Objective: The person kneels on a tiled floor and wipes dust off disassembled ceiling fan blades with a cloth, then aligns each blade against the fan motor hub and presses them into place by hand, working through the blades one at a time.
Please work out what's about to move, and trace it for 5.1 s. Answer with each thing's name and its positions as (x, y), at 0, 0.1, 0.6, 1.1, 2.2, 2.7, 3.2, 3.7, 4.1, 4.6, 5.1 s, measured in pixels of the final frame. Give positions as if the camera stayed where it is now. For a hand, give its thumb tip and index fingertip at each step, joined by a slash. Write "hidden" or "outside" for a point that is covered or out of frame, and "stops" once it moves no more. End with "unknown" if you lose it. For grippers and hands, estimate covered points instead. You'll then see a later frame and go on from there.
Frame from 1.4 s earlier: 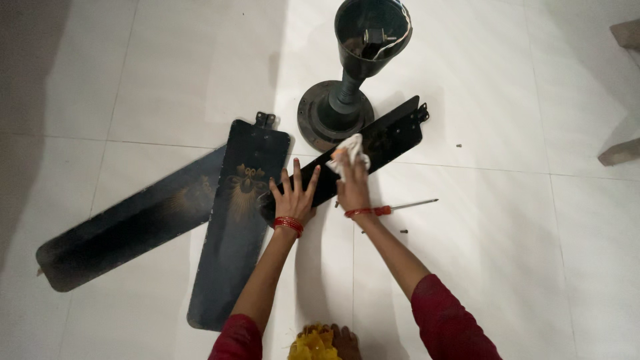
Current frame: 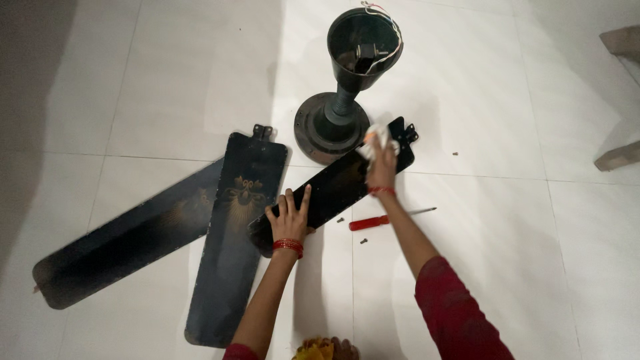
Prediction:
white cleaning cloth: (378, 141) (391, 130) (411, 132) (404, 138) (411, 134) (397, 134) (404, 139) (364, 159) (373, 147) (386, 150) (341, 178)
right hand: (378, 163)/(374, 133) (389, 156)/(392, 123) (408, 150)/(414, 124) (402, 158)/(410, 131) (408, 153)/(411, 132) (386, 160)/(395, 123) (395, 168)/(402, 132) (347, 192)/(361, 154) (371, 180)/(368, 142) (370, 180)/(385, 142) (331, 208)/(334, 174)

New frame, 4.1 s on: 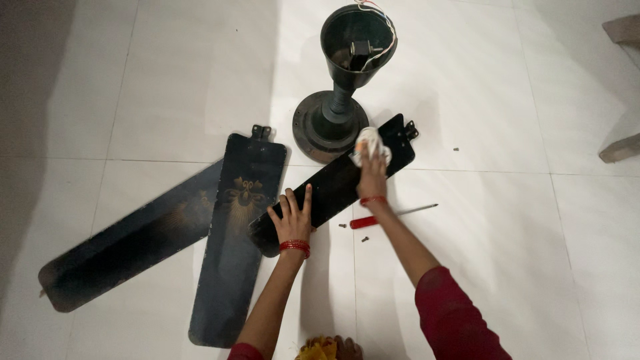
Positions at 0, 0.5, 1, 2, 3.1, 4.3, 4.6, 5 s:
white cleaning cloth: (371, 146) (384, 148) (339, 178) (300, 200) (317, 200) (346, 174) (362, 168) (343, 184)
black fan blade with gold motif: (334, 187) (333, 186) (334, 188) (350, 177) (361, 171) (360, 171) (356, 176) (351, 186)
left hand: (314, 229)/(308, 185) (313, 229)/(308, 184) (314, 231)/(306, 187) (267, 214)/(250, 203) (281, 200)/(276, 188) (314, 223)/(297, 193) (321, 224)/(307, 195) (326, 236)/(316, 208)
right hand: (370, 179)/(366, 140) (369, 179)/(382, 140) (331, 208)/(332, 174) (309, 221)/(285, 205) (327, 217)/(308, 205) (355, 196)/(335, 171) (354, 189)/(353, 163) (351, 205)/(336, 181)

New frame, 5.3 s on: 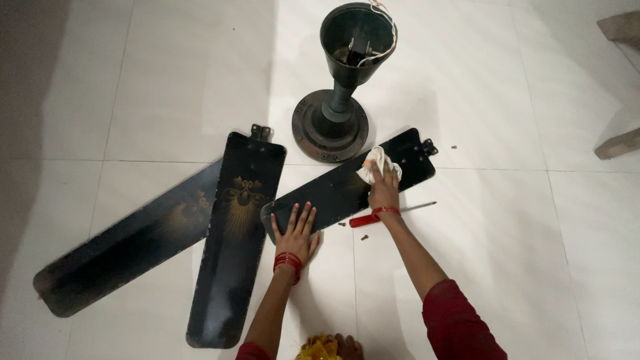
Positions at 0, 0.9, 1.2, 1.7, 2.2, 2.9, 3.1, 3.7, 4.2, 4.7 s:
white cleaning cloth: (378, 165) (378, 173) (358, 181) (387, 169) (389, 161) (341, 192) (385, 172) (403, 156) (403, 147) (362, 177)
black fan blade with gold motif: (350, 186) (347, 190) (347, 193) (343, 194) (342, 194) stops
left hand: (319, 234)/(314, 208) (319, 235)/(309, 216) (324, 240)/(323, 219) (323, 239)/(318, 222) (302, 241)/(326, 222) (311, 237)/(319, 224) (323, 237)/(324, 219) stops
right hand: (374, 186)/(372, 160) (381, 200)/(370, 171) (345, 199)/(343, 180) (392, 185)/(380, 167) (383, 175)/(381, 158) (349, 208)/(331, 195) (383, 188)/(373, 170) (405, 180)/(395, 154) (400, 168)/(397, 140) (364, 196)/(345, 174)

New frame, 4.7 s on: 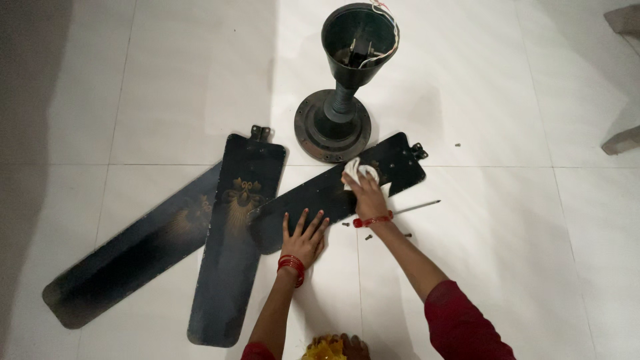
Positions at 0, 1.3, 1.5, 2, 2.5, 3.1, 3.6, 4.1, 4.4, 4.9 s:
white cleaning cloth: (361, 175) (367, 171) (375, 172) (365, 175) (359, 176) (317, 188) (349, 180) (310, 193) (312, 207) (361, 187)
black fan blade with gold motif: (337, 193) (347, 184) (357, 181) (362, 177) (371, 172) (377, 169) (375, 171) (376, 171) (375, 169) (382, 168)
left hand: (322, 239)/(328, 220) (325, 238)/(318, 218) (330, 243)/(328, 219) (329, 242)/(322, 218) (327, 240)/(319, 216) (328, 241)/(321, 220) (314, 232)/(315, 220) (308, 236)/(314, 230) (313, 232)/(313, 229) (321, 233)/(323, 214)
right hand: (364, 194)/(344, 173) (372, 191)/(355, 168) (377, 195)/(364, 168) (369, 197)/(355, 173) (362, 196)/(348, 173) (321, 207)/(302, 190) (355, 196)/(341, 181) (315, 213)/(296, 196) (320, 226)/(313, 224) (368, 196)/(357, 185)

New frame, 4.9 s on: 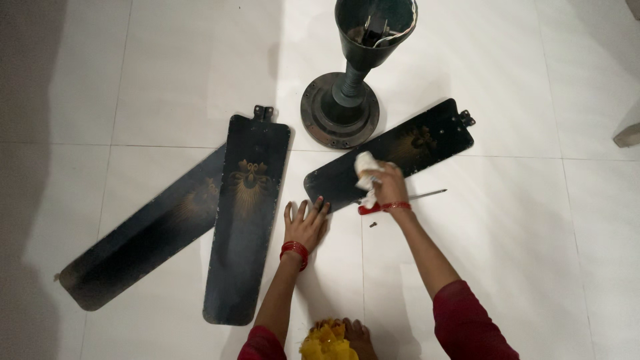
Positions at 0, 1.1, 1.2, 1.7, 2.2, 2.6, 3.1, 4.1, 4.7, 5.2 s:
white cleaning cloth: (367, 175) (410, 185) (410, 186) (408, 204) stops
black fan blade with gold motif: (389, 156) (366, 171) (366, 170) (368, 168) (366, 168) (365, 194) (291, 237) (283, 233) (278, 231) (274, 238)
left hand: (325, 221)/(328, 201) (329, 226)/(328, 206) (328, 226)/(328, 206) (328, 223)/(327, 206) (316, 222)/(326, 203) (315, 257)/(328, 235) (326, 267)/(314, 206) (314, 251)/(296, 192) (280, 228)/(292, 210) (269, 203)/(261, 216)
right hand: (374, 184)/(363, 173) (408, 192)/(415, 178) (412, 190)/(419, 180) (402, 180)/(408, 184) (406, 165)/(424, 167) (417, 180)/(421, 174) (353, 215)/(359, 209) (360, 143)/(371, 132) (337, 165)/(336, 157) (340, 130)/(364, 117)

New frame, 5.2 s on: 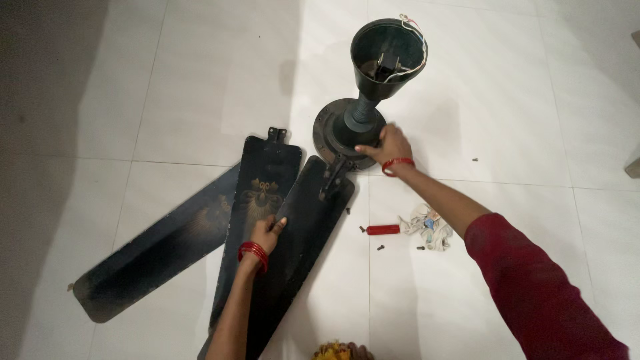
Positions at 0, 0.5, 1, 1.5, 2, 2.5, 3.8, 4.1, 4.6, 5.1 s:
black fan blade with gold motif: (287, 255) (289, 256) (284, 252) (280, 254) (280, 250) (263, 252) (257, 252) stops
small dark screw: (348, 211) (348, 211) (348, 211) (348, 211) (348, 211) (343, 203) (341, 158) stops
left hand: (284, 220)/(276, 233) (287, 225)/(280, 238) (281, 218)/(271, 217) (284, 220)/(266, 214) (320, 243)/(291, 195) (309, 252)/(289, 194) stops
right hand: (357, 153)/(380, 141) (348, 146)/(367, 104) (344, 137)/(379, 109) (344, 139)/(378, 107) (353, 212)/(346, 202) (354, 211)/(344, 204) (345, 160)/(344, 156) stops

